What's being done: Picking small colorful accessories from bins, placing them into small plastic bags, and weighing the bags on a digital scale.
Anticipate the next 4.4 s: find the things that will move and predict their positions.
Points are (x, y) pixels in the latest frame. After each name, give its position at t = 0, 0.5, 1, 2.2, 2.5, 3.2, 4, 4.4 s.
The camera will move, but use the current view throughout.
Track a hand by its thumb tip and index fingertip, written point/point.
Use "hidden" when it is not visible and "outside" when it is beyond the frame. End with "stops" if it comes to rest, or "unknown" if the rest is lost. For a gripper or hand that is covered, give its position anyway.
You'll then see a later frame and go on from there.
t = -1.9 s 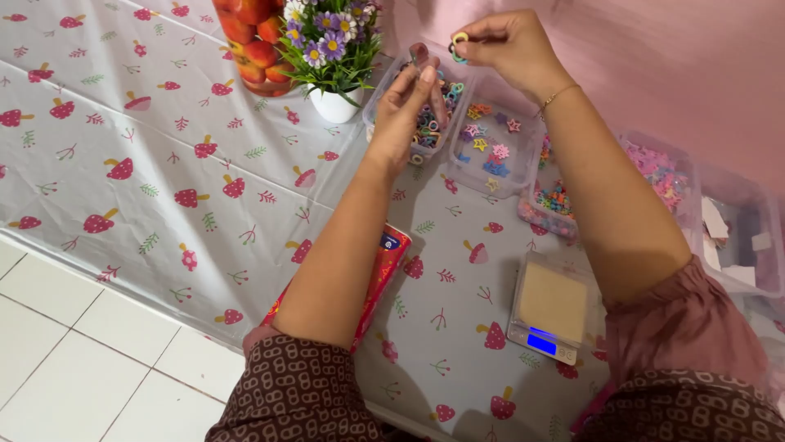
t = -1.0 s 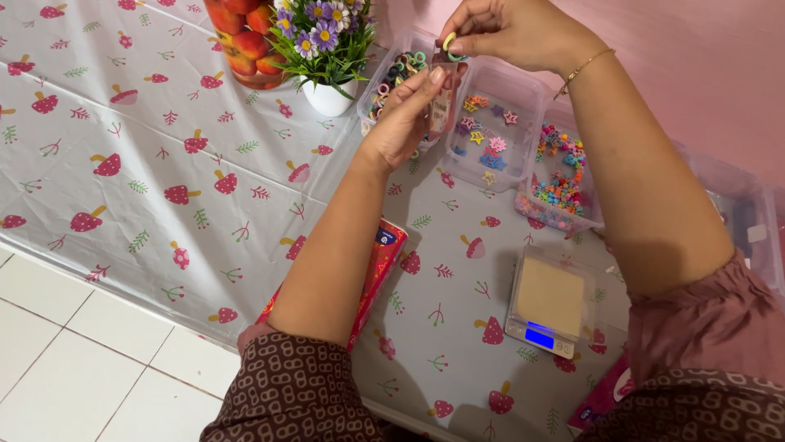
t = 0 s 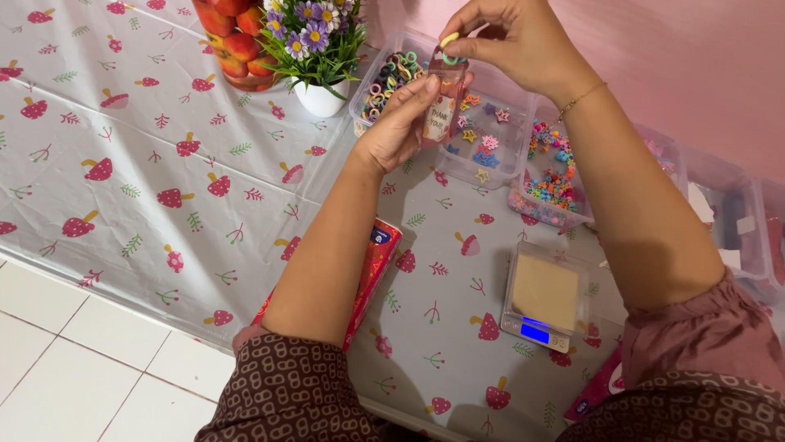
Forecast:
pink thank-you pouch: (443, 98) (444, 108) (444, 110) (425, 68) (423, 70) (416, 72) (435, 90) (441, 93)
yellow, green and black hair ties: (450, 49) (450, 73) (451, 89) hidden hidden hidden hidden hidden
pink and mint hair ties: hidden hidden hidden hidden hidden (447, 80) (445, 35) hidden
left hand: (438, 81)/(463, 81) (440, 83)/(466, 80) (442, 86)/(467, 82) (431, 70)/(439, 52) (429, 66)/(438, 47) (421, 63)/(432, 45) (438, 77)/(453, 70) (438, 78)/(453, 77)
right hand: (446, 46)/(445, 42) (447, 68)/(443, 63) (455, 72)/(452, 70) (424, 95)/(433, 103) (441, 84)/(447, 89) (437, 91)/(423, 90) (449, 39)/(444, 37) (459, 52)/(441, 56)

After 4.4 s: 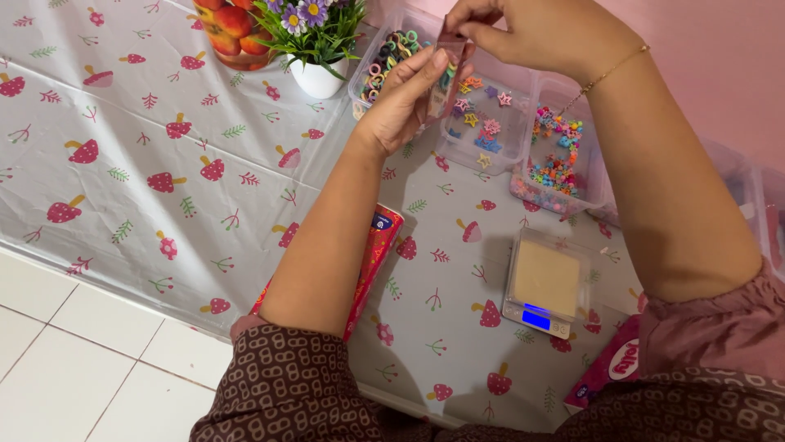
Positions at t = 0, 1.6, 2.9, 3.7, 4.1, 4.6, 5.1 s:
pink thank-you pouch: (448, 74) (420, 55) (392, 49) (396, 52) (413, 43) (410, 51) (400, 50)
left hand: (445, 58)/(460, 57) (421, 36)/(430, 20) (405, 33)/(395, 21) (403, 31)/(404, 23) (422, 42)/(429, 27) (412, 35)/(422, 11) (397, 27)/(403, 2)
right hand: (469, 30)/(448, 35) (470, 26)/(446, 29) (417, 97)/(426, 103) (441, 17)/(458, 14) unknown

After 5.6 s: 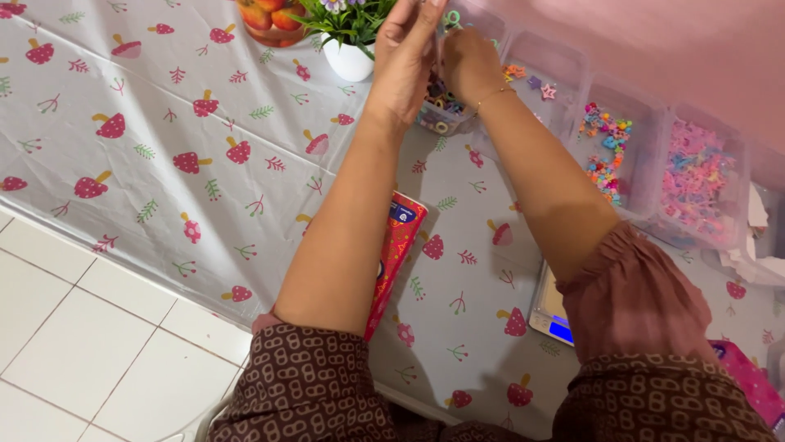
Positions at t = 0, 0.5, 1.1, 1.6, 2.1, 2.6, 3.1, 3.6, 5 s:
pink thank-you pouch: (438, 31) (438, 44) (442, 42) (509, 73) (578, 151) (578, 165) (570, 178) (601, 147) (606, 138)
blue and yellow hair ties: hidden hidden hidden (568, 28) (611, 141) hidden hidden hidden hidden
left hand: (440, 3)/outside (435, 9)/outside (441, 10)/outside (520, 63)/(538, 36) (601, 153)/(624, 126) (600, 152)/(620, 143) (601, 161)/(620, 155) (614, 159)/(629, 138) (600, 144)/(580, 158)
right hand: (452, 62)/(453, 75) (441, 60)/(455, 63) (436, 65)/(443, 74) (571, 34)/(567, 31) (629, 141)/(612, 133) (598, 155)/(603, 146) (574, 183)/(601, 173) (590, 164)/(595, 170) (612, 131)/(643, 127)

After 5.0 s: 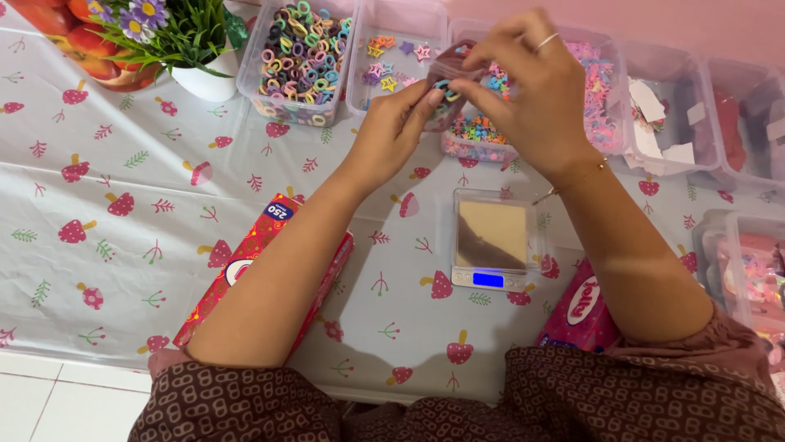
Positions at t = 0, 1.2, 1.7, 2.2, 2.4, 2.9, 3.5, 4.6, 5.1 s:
pink thank-you pouch: (444, 88) (434, 106) (435, 119) (453, 120) (471, 119) outside outside outside outside
left hand: (438, 96)/(432, 115) (436, 80)/(436, 86) (441, 91)/(438, 97) (440, 94)/(447, 90) (445, 100)/(445, 91) (439, 101)/(435, 83) (442, 122)/(442, 95) (446, 137)/(447, 103) (442, 136)/(445, 107)
right hand: (449, 79)/(469, 67) (454, 86)/(457, 82) (445, 94)/(450, 95) (448, 91)/(450, 90) (466, 89)/(473, 87) outside outside outside outside

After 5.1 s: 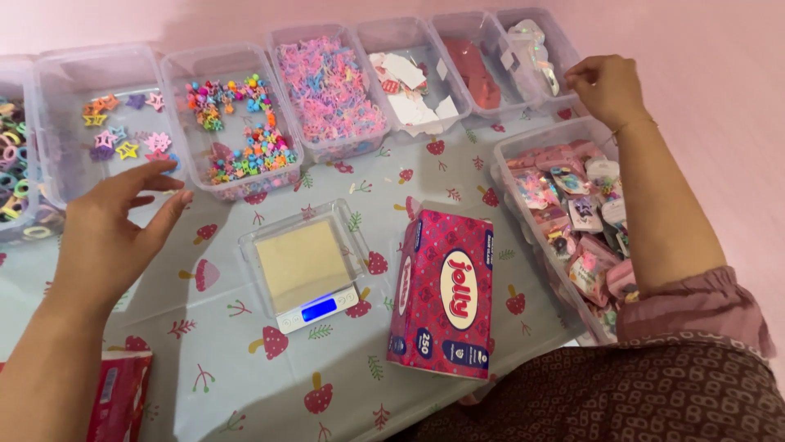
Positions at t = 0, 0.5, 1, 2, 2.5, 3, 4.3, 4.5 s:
clear holographic pouch: (535, 59) (535, 59) (532, 65) (159, 126) (144, 168) (150, 180) (155, 212) (160, 197)
left hand: (185, 197)/(173, 164) (183, 198)/(171, 164) (182, 199)/(170, 165) (201, 200)/(107, 126) (183, 184)/(106, 136) (194, 196)/(127, 146) (182, 220)/(178, 179) (186, 221)/(178, 165)
right hand: (572, 78)/(565, 78) (539, 84)/(550, 84) (552, 81)/(561, 79) (168, 139)/(177, 123) (154, 164)/(151, 163) (164, 172)/(155, 168) (181, 212)/(188, 209) (172, 202)/(175, 201)

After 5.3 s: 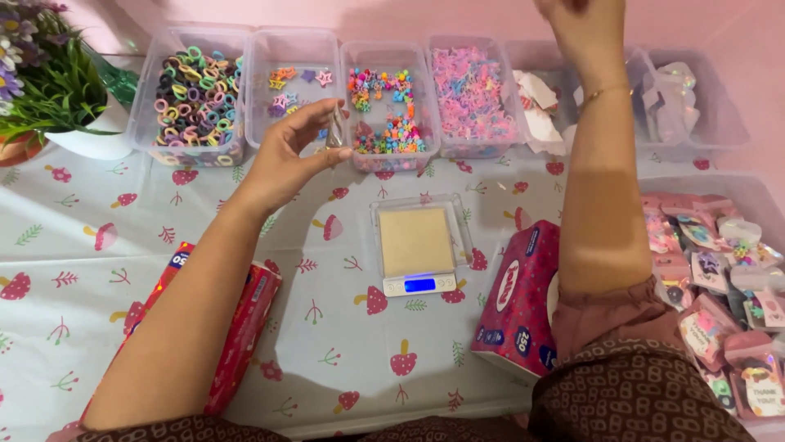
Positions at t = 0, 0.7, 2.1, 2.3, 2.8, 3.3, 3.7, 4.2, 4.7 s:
clear holographic pouch: (335, 129) (335, 128) (349, 104) (353, 113) (345, 108) (327, 92) (255, 55) (251, 62) (248, 56)
small white paper label: hidden (530, 101) (351, 81) (351, 97) (346, 100) hidden hidden hidden hidden
left hand: (347, 155)/(338, 104) (347, 155)/(336, 104) (355, 122)/(358, 77) (361, 124)/(367, 78) (351, 117)/(366, 83) (336, 105)/(342, 64) (265, 63)/(259, 26) (264, 64)/(252, 29) (258, 61)/(246, 27)

